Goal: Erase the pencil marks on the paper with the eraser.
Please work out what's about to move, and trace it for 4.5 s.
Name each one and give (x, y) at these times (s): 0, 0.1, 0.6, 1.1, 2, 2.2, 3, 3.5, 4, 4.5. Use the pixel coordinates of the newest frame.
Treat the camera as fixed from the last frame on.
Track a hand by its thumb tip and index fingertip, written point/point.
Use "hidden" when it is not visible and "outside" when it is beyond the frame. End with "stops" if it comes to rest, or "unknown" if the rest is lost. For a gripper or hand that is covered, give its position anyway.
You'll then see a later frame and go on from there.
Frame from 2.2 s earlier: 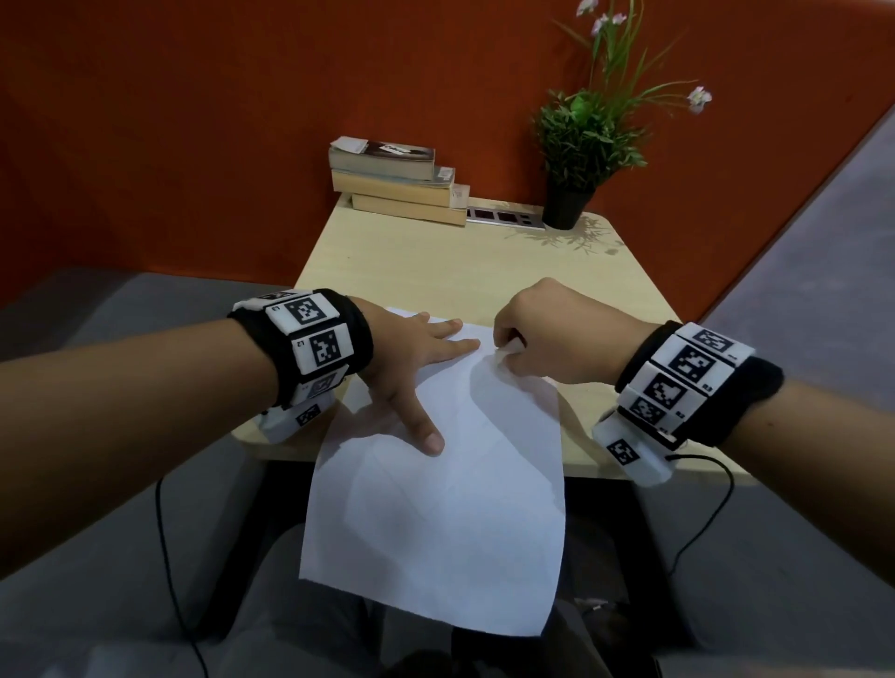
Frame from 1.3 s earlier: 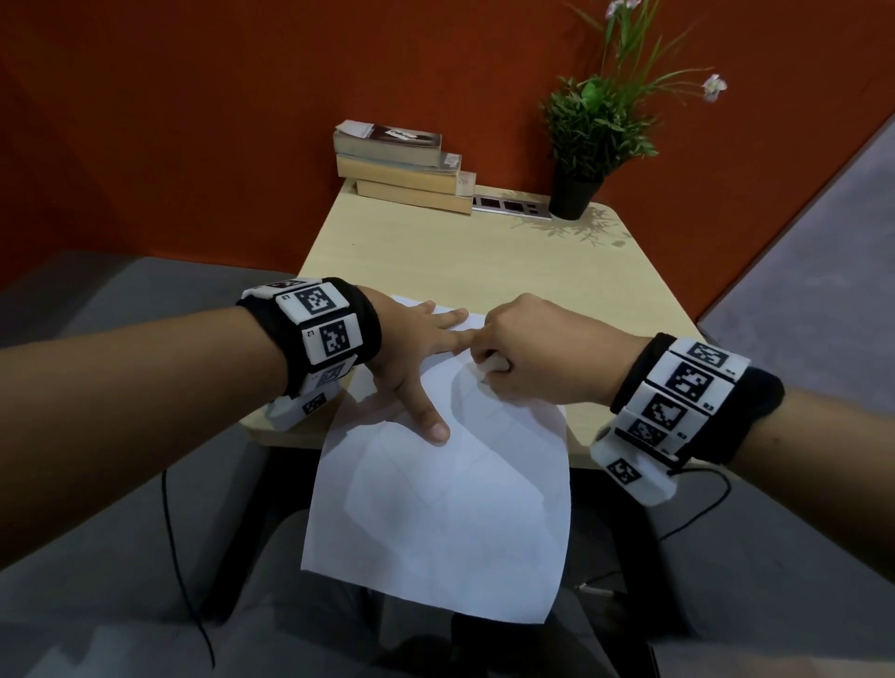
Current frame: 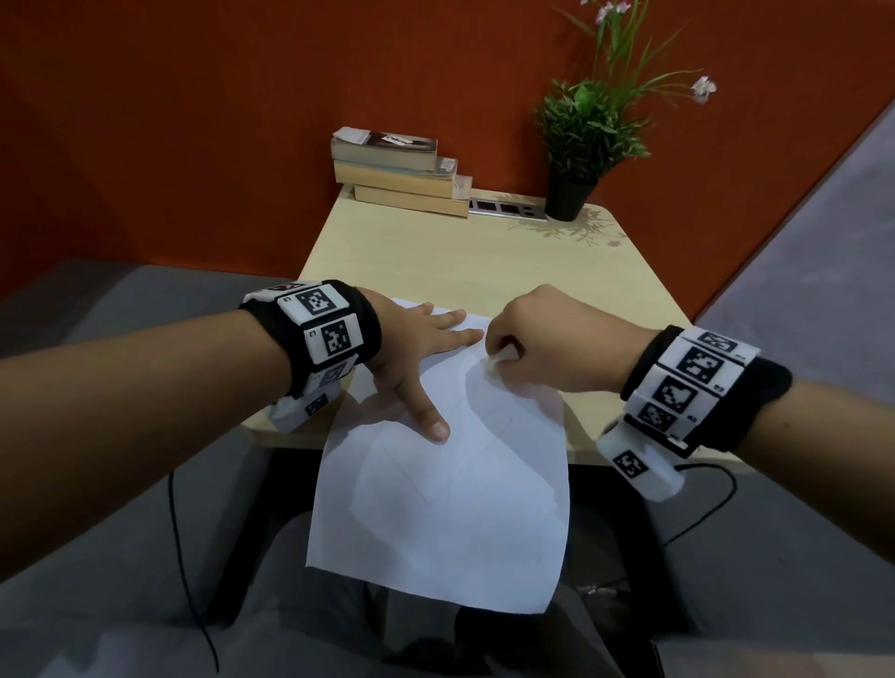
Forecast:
white sheet of paper: (446, 454) (449, 452) (475, 448) stops
small white eraser: (503, 355) (513, 335) (533, 376) (479, 358) (493, 343) (508, 333) (496, 343) (496, 341) (494, 355) (506, 345)
left hand: (446, 436)/(476, 328) (449, 431)/(475, 324) (455, 413)/(456, 315) (455, 416)/(460, 320) (455, 416)/(457, 319) (454, 416)/(456, 320) (473, 432)/(474, 323) stops
right hand: (511, 358)/(516, 366) (515, 337)/(510, 340) (537, 378)/(526, 371) (493, 363)/(496, 366) (502, 355)/(503, 357) (512, 340)/(505, 343) (501, 351)/(492, 346) (505, 348)/(502, 353) (504, 359)/(497, 359) (513, 354)/(506, 353)

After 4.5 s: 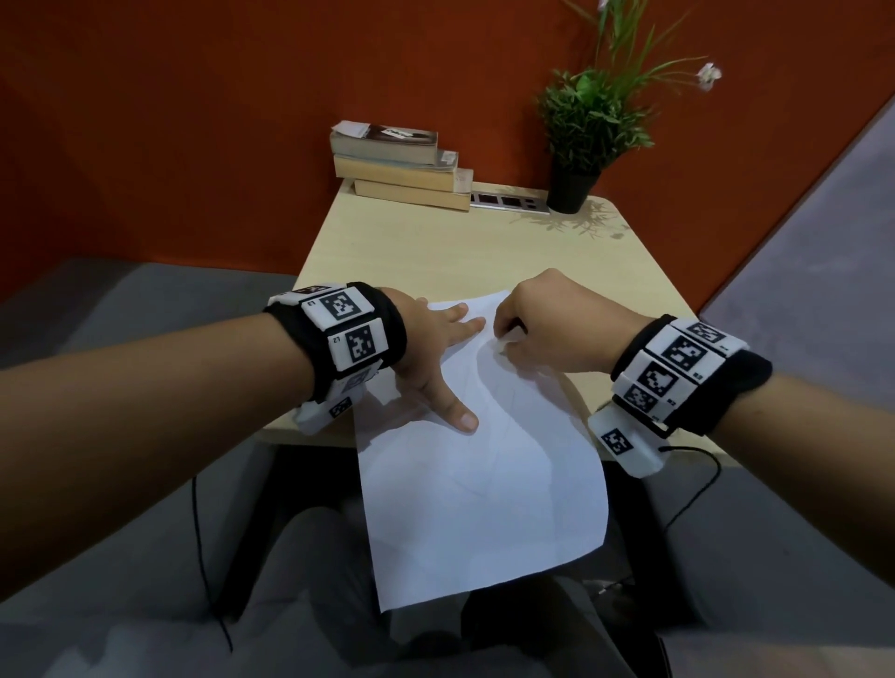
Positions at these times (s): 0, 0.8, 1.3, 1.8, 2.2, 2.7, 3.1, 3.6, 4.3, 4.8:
small white eraser: (509, 338) (512, 336) (515, 349) (512, 358) (503, 373) (515, 357) (507, 367) (517, 346) (513, 346) (517, 358)
left hand: (477, 427)/(479, 317) (478, 428)/(482, 319) (477, 428)/(486, 320) (475, 429)/(487, 319) (476, 429)/(488, 319) (476, 429)/(489, 317) (476, 429)/(488, 321) (478, 428)/(488, 318) (476, 427)/(469, 309) (447, 427)/(447, 320)
right hand: (516, 347)/(509, 346) (521, 342)/(506, 345) (523, 354)/(516, 363) (518, 354)/(534, 367) (516, 371)/(537, 377) (523, 362)/(526, 369) (520, 371)/(536, 379) (519, 351)/(503, 353) (523, 349)/(507, 354) (520, 363)/(513, 362)

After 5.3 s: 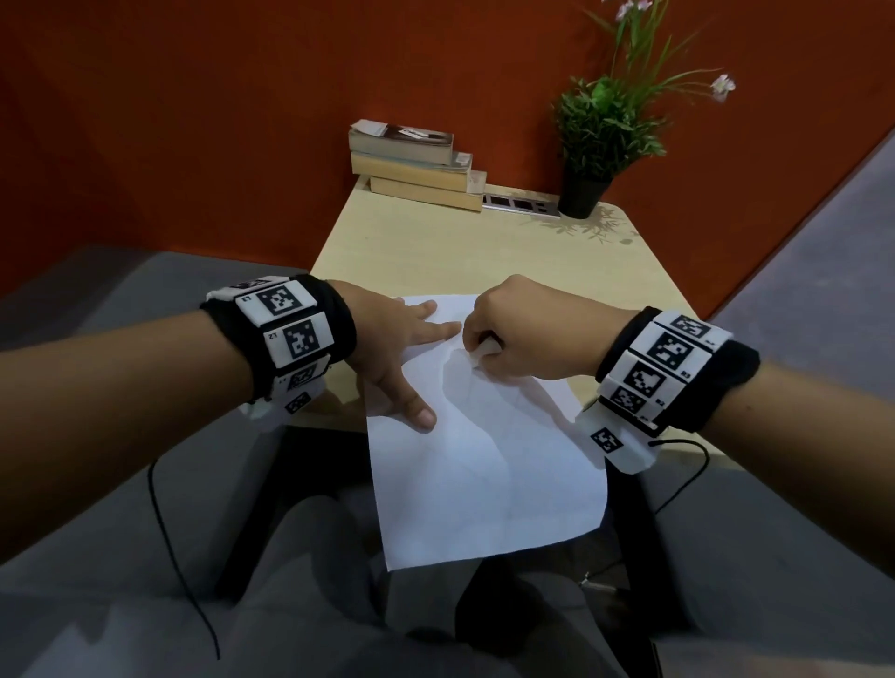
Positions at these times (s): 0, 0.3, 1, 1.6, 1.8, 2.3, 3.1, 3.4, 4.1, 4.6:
small white eraser: (484, 351) (484, 351) (479, 359) (476, 360) (494, 348) (487, 352) (485, 360) (486, 363) (515, 363) (486, 365)
right hand: (494, 352)/(493, 363) (494, 354)/(491, 366) (482, 366)/(477, 368) (488, 363)/(488, 373) (497, 346)/(485, 337) (492, 355)/(486, 353) (491, 369)/(496, 373) (486, 373)/(491, 373) (509, 367)/(508, 358) (485, 374)/(480, 367)

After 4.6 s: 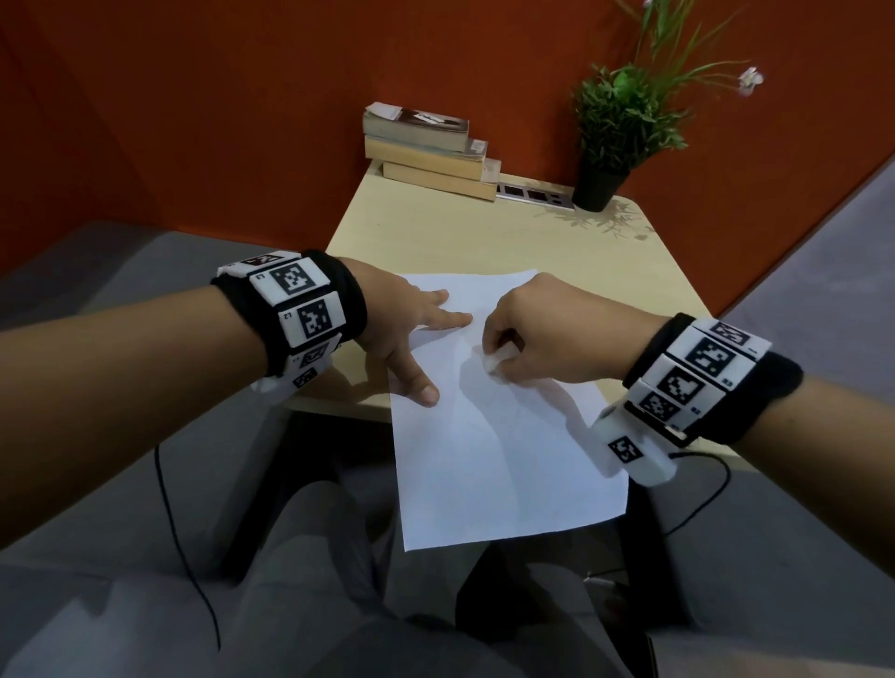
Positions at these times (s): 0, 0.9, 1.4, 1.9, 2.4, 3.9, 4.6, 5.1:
white sheet of paper: (498, 403) (498, 404) (498, 403) (478, 406) (478, 421) stops
small white eraser: (499, 356) (493, 372) (501, 371) (548, 372) (488, 369) (471, 343) (472, 340) (483, 371)
left hand: (440, 402)/(466, 312) (441, 404)/(465, 312) (438, 402)/(464, 311) (428, 378)/(446, 289) (433, 389)/(461, 308) (445, 401)/(467, 319) (445, 403)/(464, 317) (445, 403)/(467, 311)
right hand: (498, 365)/(493, 358) (494, 380)/(500, 378) (504, 379)/(504, 380) (543, 380)/(541, 372) (489, 379)/(478, 369) (471, 356)/(458, 345) (470, 353)/(458, 345) (481, 377)/(473, 368)

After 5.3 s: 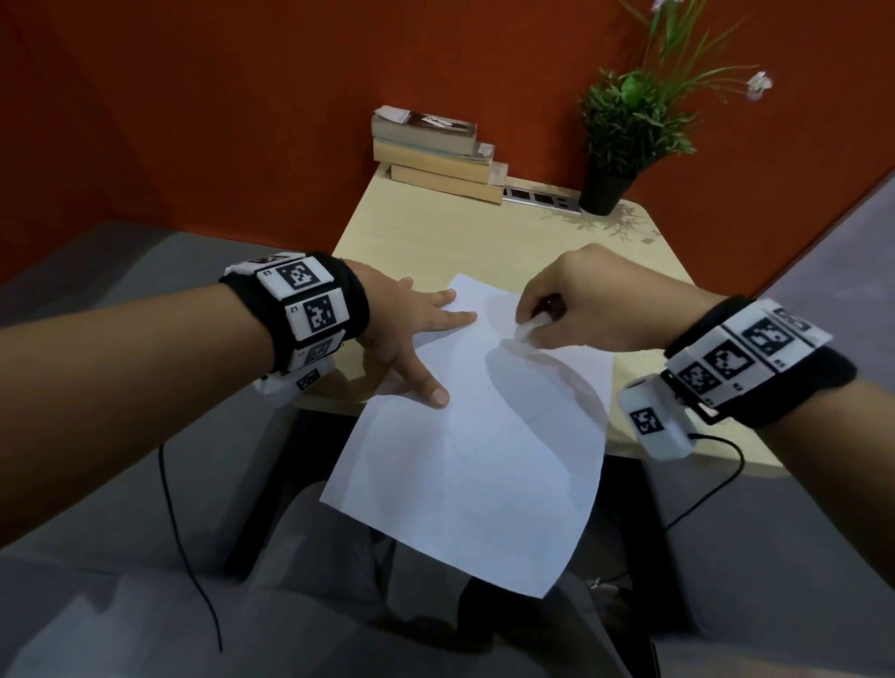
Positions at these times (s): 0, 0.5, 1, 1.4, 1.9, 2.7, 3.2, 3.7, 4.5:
small white eraser: (531, 327) (534, 369) (478, 344) (471, 354) (472, 340) (478, 365) (477, 352) (474, 357) (488, 360)
right hand: (531, 332)/(520, 322) (531, 374)/(524, 364) (480, 353)/(478, 351) (474, 361)/(465, 355) (475, 342)/(462, 346) (483, 366)/(470, 366) (478, 360)/(462, 351) (475, 362)/(467, 356) (489, 365)/(486, 360)

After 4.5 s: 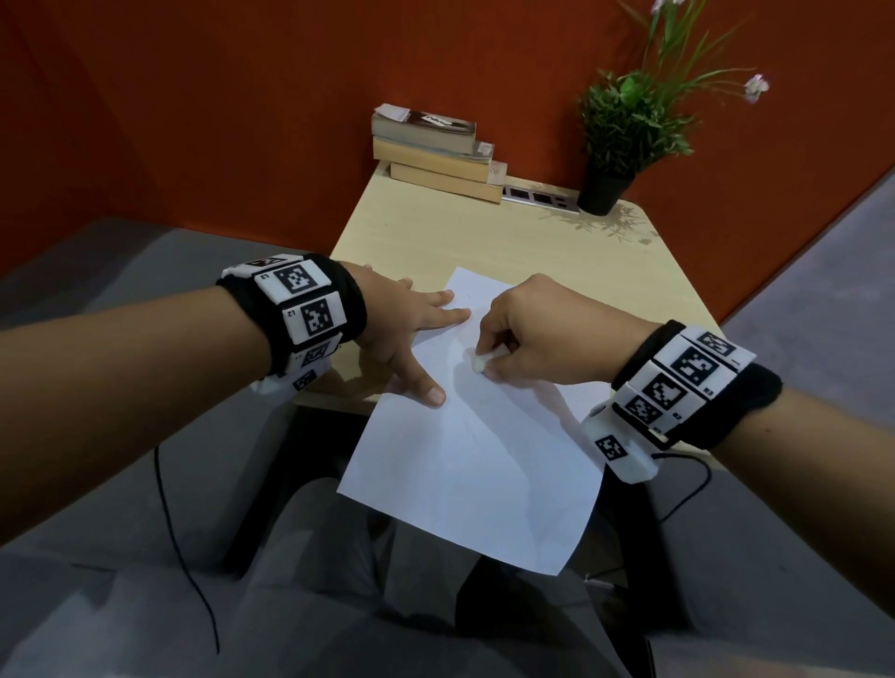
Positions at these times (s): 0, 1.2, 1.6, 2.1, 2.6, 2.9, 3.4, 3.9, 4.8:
white sheet of paper: (487, 408) (497, 385) (497, 385) (496, 384) (497, 385) (497, 386) (497, 385) (497, 382) (489, 391)
small white eraser: (488, 358) (504, 361) (487, 361) (489, 368) (496, 365) (499, 369) (513, 366) (541, 346) (515, 347)
left hand: (446, 400)/(466, 306) (466, 407)/(465, 307) (465, 406)/(466, 309) (469, 409)/(468, 310) (476, 410)/(478, 315) (472, 411)/(475, 314) (471, 410)/(474, 313) (474, 407)/(472, 311) (478, 405)/(486, 313)
right hand: (489, 362)/(485, 357) (505, 366)/(495, 351) (489, 364)/(484, 358) (489, 374)/(478, 365) (497, 369)/(490, 367) (501, 373)/(494, 374) (516, 371)/(510, 374) (544, 348)/(533, 343) (517, 352)/(512, 346)

